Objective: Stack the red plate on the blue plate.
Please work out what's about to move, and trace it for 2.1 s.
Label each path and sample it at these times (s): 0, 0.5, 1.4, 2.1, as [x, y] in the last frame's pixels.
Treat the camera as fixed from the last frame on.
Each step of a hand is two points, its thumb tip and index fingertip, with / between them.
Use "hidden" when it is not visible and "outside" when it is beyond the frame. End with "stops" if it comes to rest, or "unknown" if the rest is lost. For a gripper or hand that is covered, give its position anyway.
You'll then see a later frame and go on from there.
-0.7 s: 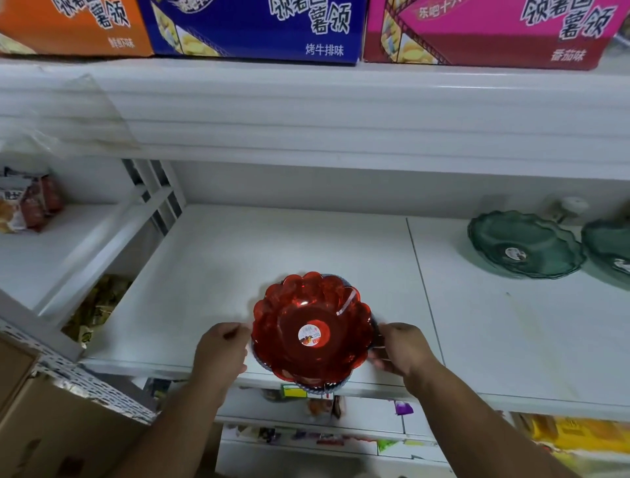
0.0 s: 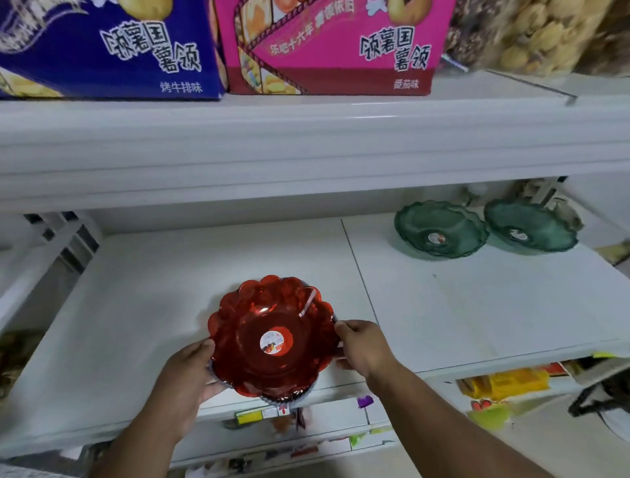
red scalloped plate stacked with blue plate: [274, 338] [405, 331] [518, 324] [513, 312]
left hand: [212, 342]/[228, 341] [345, 326]/[360, 327] [464, 319]/[473, 320] [469, 309]/[470, 310]
right hand: [340, 326]/[327, 338] [477, 328]/[474, 351] [585, 315]/[572, 327] [570, 305]/[564, 320]

